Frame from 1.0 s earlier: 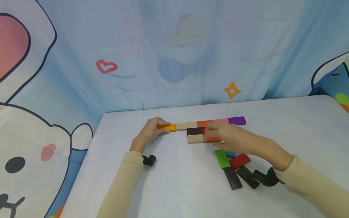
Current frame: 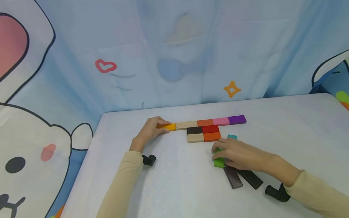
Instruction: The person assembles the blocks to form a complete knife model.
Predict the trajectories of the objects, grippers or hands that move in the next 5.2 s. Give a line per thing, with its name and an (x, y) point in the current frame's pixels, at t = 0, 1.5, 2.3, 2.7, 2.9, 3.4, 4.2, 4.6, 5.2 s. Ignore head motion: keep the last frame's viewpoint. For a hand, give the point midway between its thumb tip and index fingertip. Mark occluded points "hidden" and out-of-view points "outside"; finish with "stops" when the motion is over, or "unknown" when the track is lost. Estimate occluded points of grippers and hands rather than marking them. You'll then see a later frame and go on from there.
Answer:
green rectangular block: (219, 159) (196, 146) stops
red rectangular block: (238, 163) (238, 163) (238, 163) (238, 163) (241, 162) (241, 162) (244, 162) (245, 152) (214, 143)
left hand: (180, 126) (180, 126) (180, 126) (184, 126) (199, 130) (207, 136) stops
right hand: (227, 160) (203, 146) (207, 143) (232, 153) (246, 161) (248, 163) (248, 164) (248, 155) (220, 144)

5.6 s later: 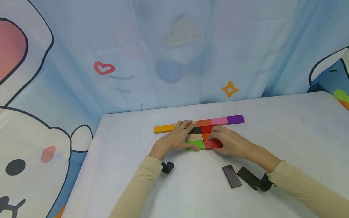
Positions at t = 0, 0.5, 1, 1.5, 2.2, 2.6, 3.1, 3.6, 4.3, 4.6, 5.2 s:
dark brown rectangular block: (232, 176) (232, 176) (232, 176) (232, 176) (231, 177) (232, 177) (229, 182) (227, 163) (226, 128) stops
right hand: (220, 145) (219, 145) (219, 145) (220, 139) (241, 173) (240, 181) (236, 184) (232, 165) (231, 129) stops

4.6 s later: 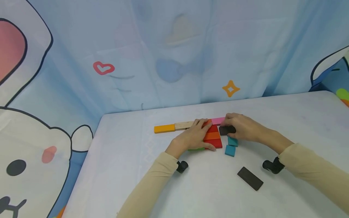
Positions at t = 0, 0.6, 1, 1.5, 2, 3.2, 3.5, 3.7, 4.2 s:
black rectangular block: (250, 179) (250, 179) (250, 179) (250, 179) (250, 179) (260, 171) (252, 146) (240, 136) (229, 134)
teal square block: (233, 142) (233, 142) (233, 142) (233, 143) (233, 150) (232, 158) stops
blue square block: (230, 151) (230, 151) (230, 151) (230, 151) (225, 158) (223, 162) stops
right hand: (232, 131) (231, 129) (231, 129) (231, 134) (232, 151) (261, 173) (254, 148) (245, 137) (234, 135)

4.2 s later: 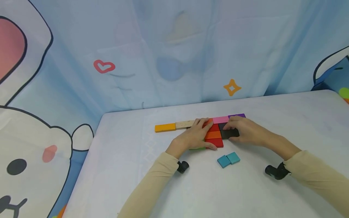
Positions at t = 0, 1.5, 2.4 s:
teal square block: (233, 158) (233, 158) (244, 157)
right hand: (235, 135) (234, 142) (249, 159)

